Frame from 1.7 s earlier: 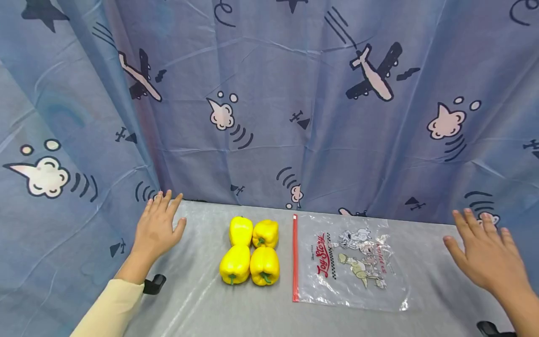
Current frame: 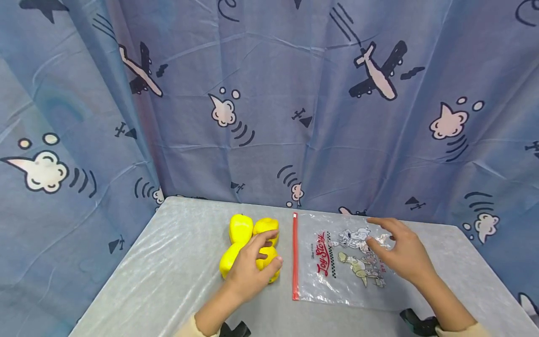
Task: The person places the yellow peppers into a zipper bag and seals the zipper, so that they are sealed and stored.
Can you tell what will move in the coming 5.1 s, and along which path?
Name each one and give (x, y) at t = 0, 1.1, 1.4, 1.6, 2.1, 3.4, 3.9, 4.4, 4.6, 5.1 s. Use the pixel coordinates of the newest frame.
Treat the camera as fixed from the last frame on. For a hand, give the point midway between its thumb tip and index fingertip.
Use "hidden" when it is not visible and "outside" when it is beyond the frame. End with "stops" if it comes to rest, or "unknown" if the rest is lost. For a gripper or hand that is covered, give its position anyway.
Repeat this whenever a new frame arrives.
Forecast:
left hand: (289, 244) (316, 273) (315, 273) (316, 274) (317, 274) (317, 278) (316, 276) stops
right hand: (375, 229) (328, 258) (323, 259) (320, 261) (319, 266) (317, 249) (313, 249) (318, 252) (319, 251) (318, 248)

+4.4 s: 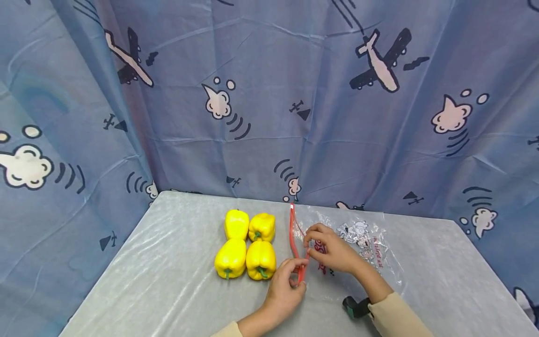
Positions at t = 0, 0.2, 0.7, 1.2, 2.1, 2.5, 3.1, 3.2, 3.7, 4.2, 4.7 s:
left hand: (315, 271) (314, 271) (314, 269) (314, 267) (313, 268) (314, 268) (304, 270) (299, 267) (272, 251) (246, 245) (243, 251)

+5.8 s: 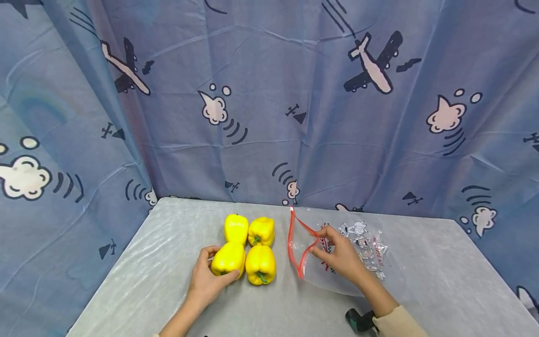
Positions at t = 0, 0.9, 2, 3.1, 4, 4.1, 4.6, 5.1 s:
yellow bell pepper: (228, 260) (233, 242) (269, 236) (295, 239) (302, 238) (303, 238) (304, 239) (306, 241)
left hand: (239, 258) (240, 238) (274, 230) (300, 233) (310, 232) stops

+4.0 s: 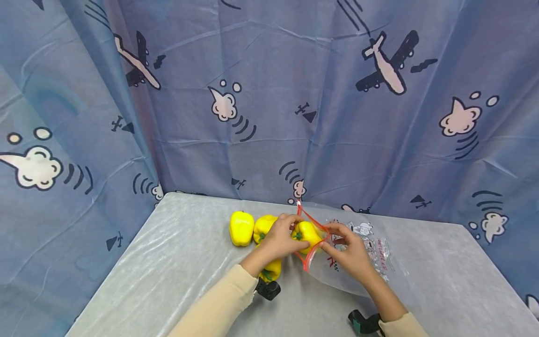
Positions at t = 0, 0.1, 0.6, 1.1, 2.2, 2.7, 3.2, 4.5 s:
yellow bell pepper: (308, 238) (309, 237) (308, 239) (310, 240) (321, 246) stops
left hand: (316, 232) (317, 232) (317, 232) (317, 234) (302, 241) (283, 251) (277, 258) (274, 254)

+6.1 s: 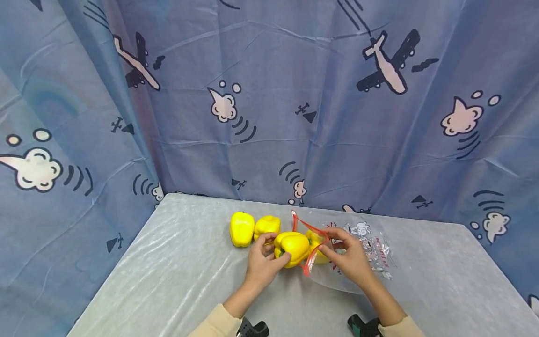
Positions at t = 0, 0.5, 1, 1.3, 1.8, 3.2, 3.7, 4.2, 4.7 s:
yellow bell pepper: (291, 249) (298, 248) (304, 246) (307, 245) (309, 244) (316, 242) stops
left hand: (293, 244) (299, 242) (308, 242) (313, 241) (317, 239) (321, 237) (321, 236) (316, 238) (297, 235)

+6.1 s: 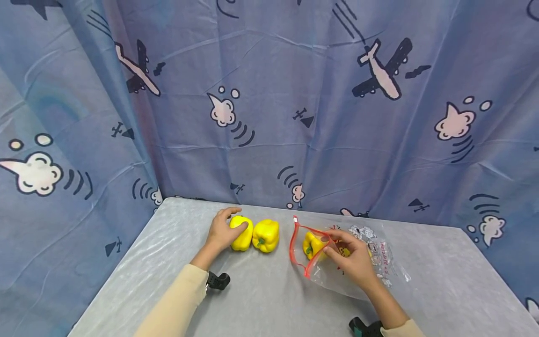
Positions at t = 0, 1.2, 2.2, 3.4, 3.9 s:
yellow bell pepper: (241, 233) (239, 235) (228, 236) (258, 250) (280, 251)
left hand: (253, 215) (250, 223) (233, 227) (260, 241) (283, 243)

